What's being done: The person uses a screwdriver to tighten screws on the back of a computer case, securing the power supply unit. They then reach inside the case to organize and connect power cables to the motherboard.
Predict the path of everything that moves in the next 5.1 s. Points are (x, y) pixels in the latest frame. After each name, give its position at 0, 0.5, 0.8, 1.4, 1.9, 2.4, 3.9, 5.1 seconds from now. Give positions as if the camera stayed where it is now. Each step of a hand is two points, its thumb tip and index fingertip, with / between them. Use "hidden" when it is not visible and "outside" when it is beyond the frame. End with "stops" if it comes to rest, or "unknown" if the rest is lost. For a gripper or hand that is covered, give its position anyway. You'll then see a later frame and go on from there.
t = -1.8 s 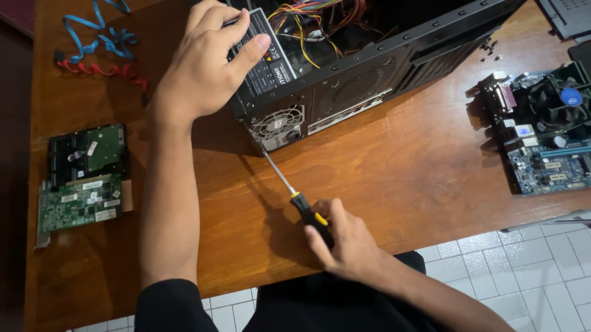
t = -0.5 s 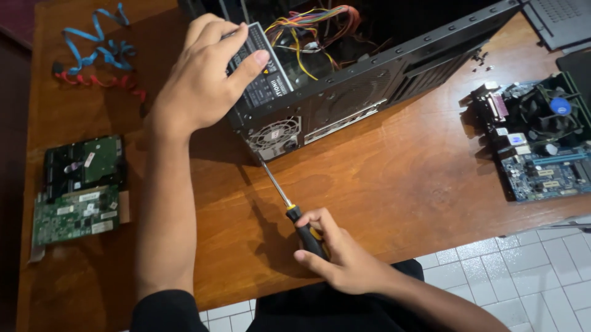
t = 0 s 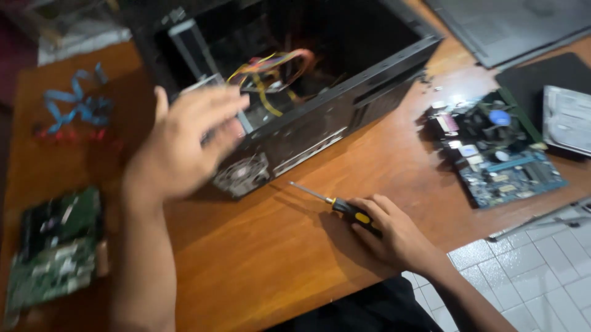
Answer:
black and yellow screwdriver: (342, 207) (345, 200) (343, 202) (340, 202) (336, 198) stops
bundle of multicolored power cables: (272, 72) (272, 72) (272, 72) (272, 72) (272, 72) (272, 72) (272, 72) (251, 90)
left hand: (239, 129)/(248, 105) (271, 153)/(255, 129) (257, 157)/(250, 138) (258, 163)/(247, 138) (232, 170)/(224, 147) (224, 176)/(216, 153) (178, 196)/(170, 174) (241, 141)/(229, 90)
right hand: (353, 227)/(346, 204) (355, 216)/(347, 193) (352, 216)/(343, 194) (350, 215)/(345, 194) (351, 202)/(343, 181) (350, 188)/(348, 164) (352, 142)/(361, 103) (457, 137)/(467, 99)

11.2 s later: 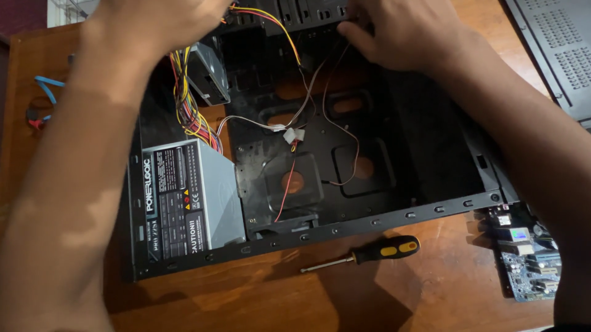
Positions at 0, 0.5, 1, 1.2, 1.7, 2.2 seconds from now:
blue motherboard with CPU fan: (528, 249) (528, 249) (528, 249) (528, 249) (544, 228) (544, 227)
bundle of multicolored power cables: hidden (196, 95) (190, 88) stops

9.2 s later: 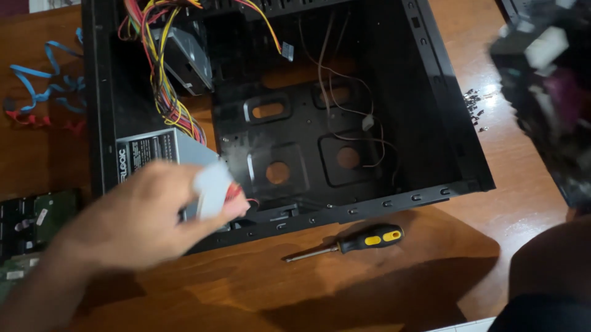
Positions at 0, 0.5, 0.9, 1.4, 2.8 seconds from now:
blue motherboard with CPU fan: hidden (405, 48) (292, 92) (303, 120) (291, 153)
white Molex connectors with red wire: (215, 189) (186, 265) (179, 277) (177, 277) (174, 275)
left hand: (244, 211)/(222, 213) (198, 260)/(219, 245) (194, 277)/(213, 254) (199, 277)/(212, 257) (196, 276)/(203, 259)

